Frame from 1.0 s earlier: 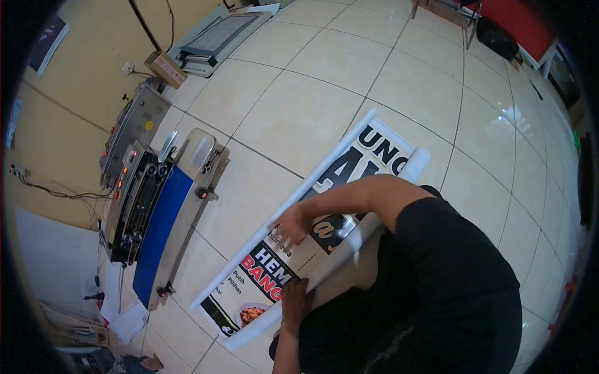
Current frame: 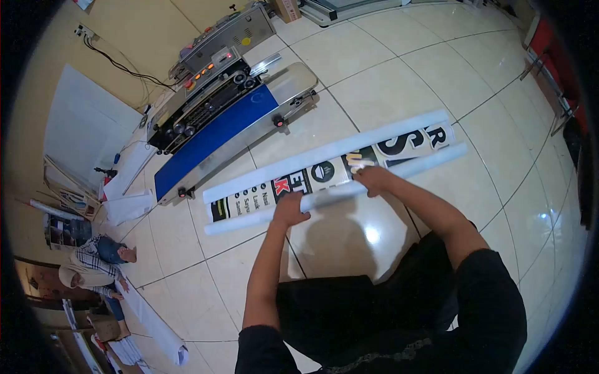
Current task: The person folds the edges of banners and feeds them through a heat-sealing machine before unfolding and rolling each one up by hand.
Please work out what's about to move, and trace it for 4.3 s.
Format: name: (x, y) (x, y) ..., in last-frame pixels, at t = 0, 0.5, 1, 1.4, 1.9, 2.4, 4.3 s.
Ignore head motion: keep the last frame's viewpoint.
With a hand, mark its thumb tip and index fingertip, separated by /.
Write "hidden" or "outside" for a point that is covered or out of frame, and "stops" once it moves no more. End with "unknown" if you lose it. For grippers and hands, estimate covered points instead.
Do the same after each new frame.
printed food advertisement banner: (329, 181) (354, 231) (342, 196) (350, 169) (361, 187) (358, 213) (352, 215)
left hand: (308, 214)/(302, 197) (330, 270)/(332, 251) (329, 258)/(321, 238) (294, 212)/(282, 201) (320, 228)/(314, 213) (352, 248)/(345, 226) (356, 258)/(338, 237)
right hand: (370, 194)/(358, 179) (344, 215)/(332, 201) (342, 242)/(332, 227) (353, 205)/(336, 187) (361, 219)/(347, 205) (355, 211)/(345, 205) (336, 158)/(331, 154)

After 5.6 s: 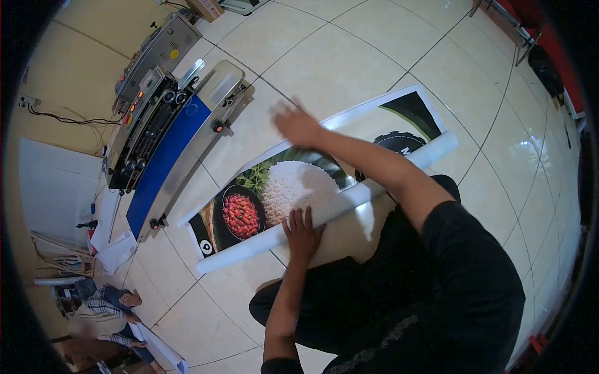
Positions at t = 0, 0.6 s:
printed food advertisement banner: (323, 185) (309, 191)
left hand: (322, 225)/(306, 208) (217, 250)/(208, 251)
right hand: (285, 137)/(280, 126) (323, 206)/(309, 188)

